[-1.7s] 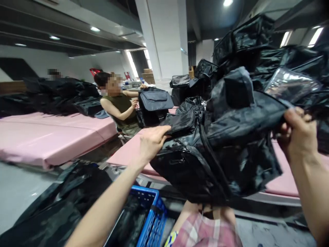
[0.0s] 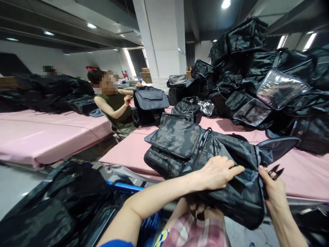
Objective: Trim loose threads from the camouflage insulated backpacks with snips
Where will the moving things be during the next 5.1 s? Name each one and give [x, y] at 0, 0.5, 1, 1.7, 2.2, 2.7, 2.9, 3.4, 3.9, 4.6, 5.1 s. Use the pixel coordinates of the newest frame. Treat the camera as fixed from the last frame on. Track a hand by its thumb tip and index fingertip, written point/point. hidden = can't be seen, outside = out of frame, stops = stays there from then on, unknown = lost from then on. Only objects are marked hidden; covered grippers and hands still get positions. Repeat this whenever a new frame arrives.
camouflage insulated backpack: [205, 163] [201, 164] [195, 180] [203, 180] [197, 177] [203, 194] [202, 202] [201, 207] [204, 209] stops
black thread snips: [275, 172] [276, 174] [279, 181] [254, 170] [268, 164] [264, 154] [233, 161] [229, 174] [228, 183] [226, 186] [226, 186]
left hand: [232, 176]/[242, 170] [228, 211]/[228, 191] [230, 172]/[241, 173] [233, 157]/[236, 152] [222, 156]/[226, 141] [233, 203]/[240, 175] [223, 215]/[231, 206] [215, 182]/[216, 175] [219, 177]/[218, 181] [219, 179]/[217, 183] [219, 180]/[217, 184]
right hand: [257, 167]/[260, 170] [260, 172]/[255, 171] [260, 176]/[261, 178] [250, 170]/[244, 160] [256, 159]/[252, 156] [249, 155]/[252, 162] [226, 163]/[228, 167] [226, 176]/[226, 175] [231, 183]/[230, 183] [231, 185]/[228, 185] [229, 186]/[227, 189]

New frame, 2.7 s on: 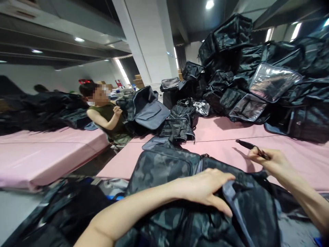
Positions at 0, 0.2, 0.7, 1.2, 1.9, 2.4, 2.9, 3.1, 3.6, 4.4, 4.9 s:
camouflage insulated backpack: [200, 206] [201, 215] [200, 221] [203, 222] [203, 224] [202, 225] [202, 227] [202, 227] [200, 222] [193, 204] [192, 186]
black thread snips: [261, 154] [230, 164] [228, 179] [228, 188] [225, 192] [226, 192] [225, 192] [225, 193] [274, 189] [270, 156] [257, 139]
left hand: [233, 214]/[238, 180] [223, 229]/[232, 216] [213, 191]/[214, 182] [217, 184]/[217, 188] [217, 186]/[216, 190] [217, 187]/[215, 191] [217, 187]/[215, 192] [217, 187]/[215, 193] [226, 205]/[221, 183] [205, 160]/[203, 162] [202, 159]/[202, 161]
right hand: [245, 157]/[250, 164] [223, 168]/[226, 171] [225, 182]/[224, 180] [231, 188]/[230, 188] [230, 191]/[228, 190] [228, 192]/[228, 195] [228, 193]/[227, 197] [228, 194]/[228, 197] [264, 195]/[263, 188] [267, 148]/[260, 149] [252, 136]/[254, 133]

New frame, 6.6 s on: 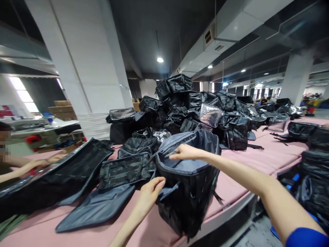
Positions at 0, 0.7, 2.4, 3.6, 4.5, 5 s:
camouflage insulated backpack: [189, 182] [197, 176] [197, 186] [201, 228] [195, 228] [195, 228]
black thread snips: hidden hidden [252, 153] hidden [265, 197] [266, 202]
left hand: [166, 182]/[167, 183] [184, 193]/[191, 196] [180, 221]/[179, 227] [256, 222]/[262, 225] [255, 218]/[264, 219] [256, 222]/[267, 222]

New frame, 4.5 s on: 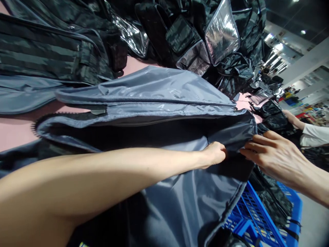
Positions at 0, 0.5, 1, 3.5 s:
camouflage insulated backpack: [159, 151] [159, 151] [159, 152] [168, 153]
black thread snips: [251, 150] [245, 153] [247, 154] [255, 153]
left hand: [223, 158]/[229, 160] [223, 161]/[231, 163] [223, 161]/[230, 163] [204, 157]/[211, 157]
right hand: [249, 149]/[246, 154] [247, 153]/[246, 159] [246, 154]/[245, 159] [244, 154]/[248, 146]

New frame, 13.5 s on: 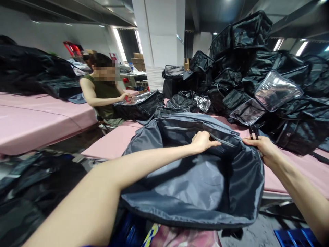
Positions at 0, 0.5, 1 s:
camouflage insulated backpack: [194, 172] [201, 173] [195, 174]
black thread snips: [253, 133] [258, 138] hidden
left hand: [219, 144]/[209, 146] [175, 134]/[171, 133] [156, 121]/[163, 118]

